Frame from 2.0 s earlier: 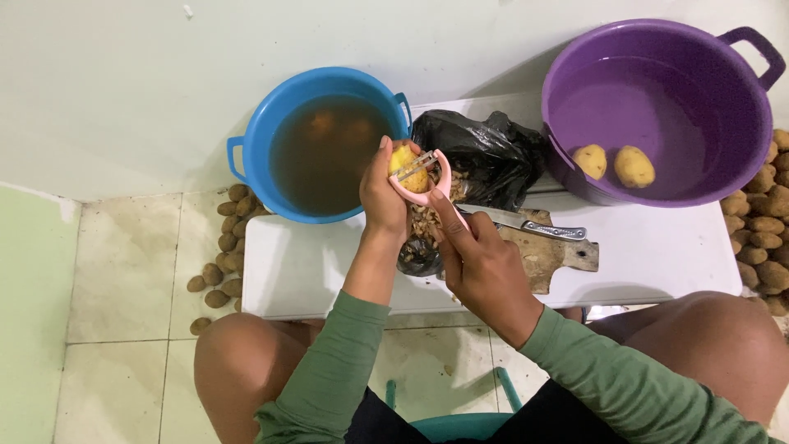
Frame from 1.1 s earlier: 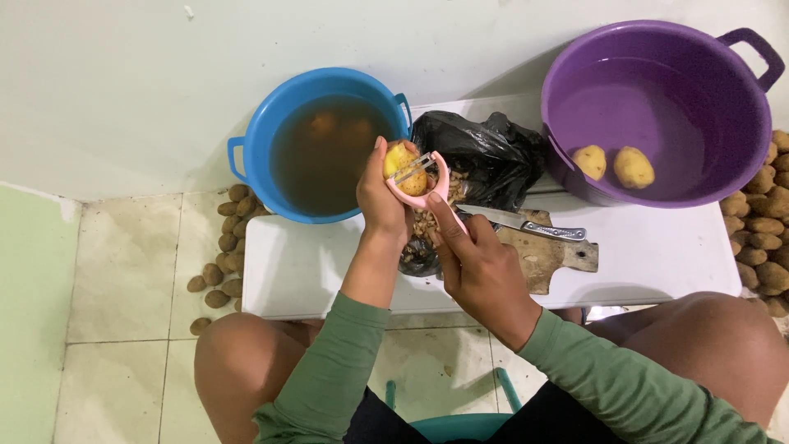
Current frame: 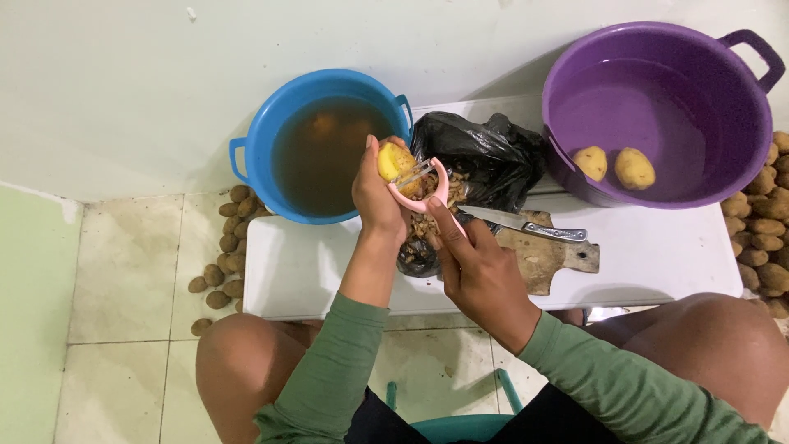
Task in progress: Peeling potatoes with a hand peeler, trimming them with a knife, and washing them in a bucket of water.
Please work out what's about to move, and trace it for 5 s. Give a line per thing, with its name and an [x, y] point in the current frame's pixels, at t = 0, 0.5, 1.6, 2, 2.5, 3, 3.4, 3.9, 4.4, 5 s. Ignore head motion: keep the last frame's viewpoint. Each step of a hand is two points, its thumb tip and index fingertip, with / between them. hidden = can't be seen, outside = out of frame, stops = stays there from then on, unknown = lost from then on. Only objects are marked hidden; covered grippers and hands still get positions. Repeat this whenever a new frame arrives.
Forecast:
partly peeled yellow potato: [398, 166] [393, 162] [380, 160] [387, 162] [394, 161] [411, 160] [416, 165] [400, 159] [396, 157] [348, 148]
pink Y-shaped peeler: [436, 203] [436, 205] [465, 189] [473, 177] [481, 159] [450, 183] [454, 184] [444, 195] [442, 196] [439, 211]
left hand: [366, 142]/[401, 148] [363, 140]/[396, 145] [351, 132]/[381, 134] [362, 140]/[387, 133] [370, 144]/[400, 132] [391, 148]/[417, 132] [397, 148]/[425, 142] [378, 141]/[405, 135] [368, 140]/[398, 134] [312, 131]/[339, 122]
right hand: [438, 240]/[428, 200] [439, 242]/[427, 204] [499, 191]/[474, 185] [504, 184]/[480, 175] [485, 185]/[494, 156] [461, 211]/[465, 182] [468, 215]/[452, 182] [460, 226]/[443, 190] [455, 228]/[441, 192] [454, 240]/[442, 209]

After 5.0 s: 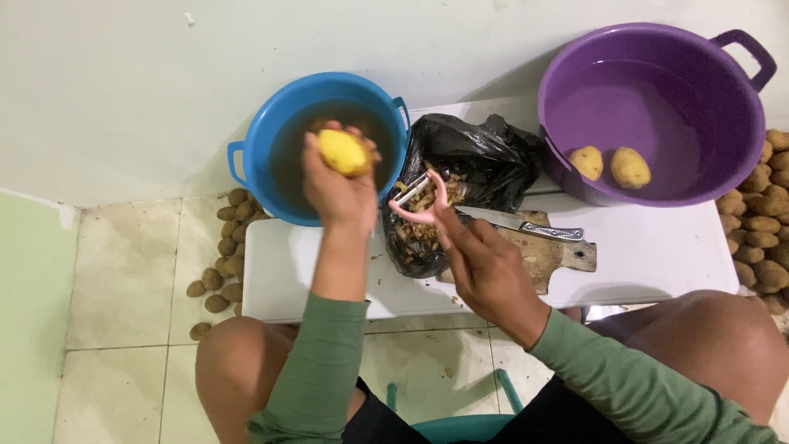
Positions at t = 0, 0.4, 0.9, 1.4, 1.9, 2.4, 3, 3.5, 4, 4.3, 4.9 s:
partly peeled yellow potato: [344, 152] [379, 168] [382, 159] [408, 165] [422, 175] [418, 170] [407, 165] [398, 162] [360, 150] [385, 155] [408, 166]
pink Y-shaped peeler: [435, 213] [461, 182] [476, 177] [482, 152] [453, 180] [446, 184] [440, 188] [437, 194] [432, 204] [448, 180] [450, 179]
left hand: [308, 135]/[335, 125] [391, 141]/[392, 139] [365, 137]/[386, 128] [384, 143]/[412, 137] [397, 145]/[431, 148] [385, 143]/[426, 149] [377, 135]/[419, 145] [362, 129]/[406, 139] [312, 123]/[361, 120] [353, 131]/[391, 126] [388, 140]/[417, 141]
right hand: [451, 242]/[438, 211] [482, 203]/[464, 178] [489, 188]/[484, 170] [483, 180]/[493, 150] [459, 210]/[450, 171] [451, 222]/[436, 182] [447, 227]/[432, 189] [444, 231]/[427, 194] [439, 242]/[425, 213] [459, 214]/[445, 180] [461, 213]/[449, 176]

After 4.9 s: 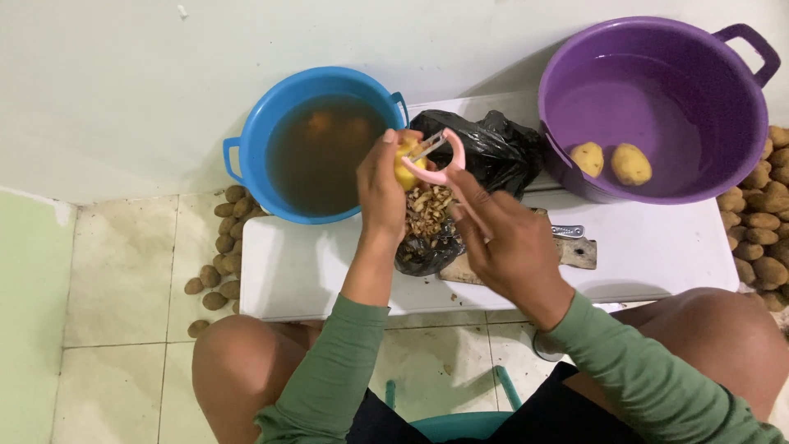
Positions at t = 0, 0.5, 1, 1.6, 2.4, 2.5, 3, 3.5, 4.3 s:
partly peeled yellow potato: [408, 163] [380, 158] [399, 161] [413, 164] [400, 157] [399, 157] [397, 159] [376, 153] [384, 150]
pink Y-shaped peeler: [451, 176] [463, 179] [455, 171] [445, 181] [437, 191] [436, 191] [437, 194] [449, 185] [454, 182]
left hand: [388, 136]/[418, 137] [355, 129]/[388, 130] [377, 137]/[411, 134] [387, 140]/[422, 138] [366, 128]/[408, 133] [366, 128]/[407, 133] [363, 127]/[404, 134] [347, 119]/[376, 122] [370, 125]/[386, 120]
right hand: [462, 211]/[450, 173] [491, 203]/[461, 178] [461, 208]/[461, 163] [452, 218]/[448, 170] [444, 230]/[438, 186] [437, 229]/[430, 181] [441, 235]/[435, 189] [459, 219]/[465, 170] [488, 190]/[467, 182]

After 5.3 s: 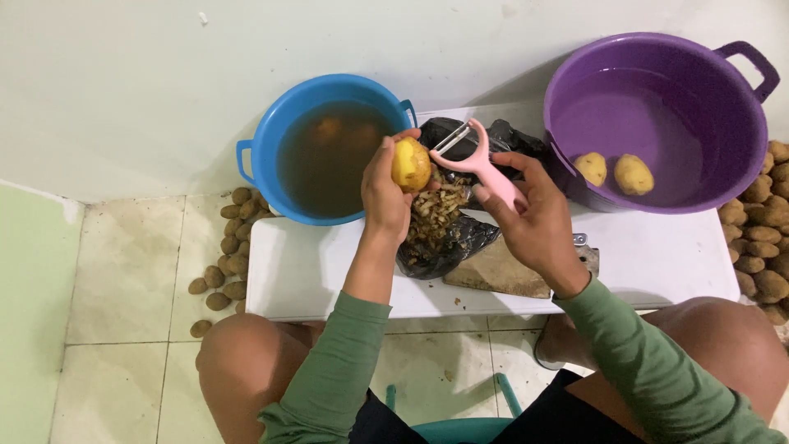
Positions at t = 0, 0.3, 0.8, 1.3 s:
partly peeled yellow potato: [411, 164] [423, 168] [425, 173] [417, 173]
pink Y-shaped peeler: [480, 163] [474, 165] [455, 187] [449, 195]
left hand: [386, 140]/[416, 133] [402, 144]/[426, 136] [395, 148]/[432, 158] [388, 141]/[426, 156]
right hand: [480, 189]/[490, 155] [482, 193]/[485, 161] [465, 218]/[455, 183] [457, 227]/[449, 187]

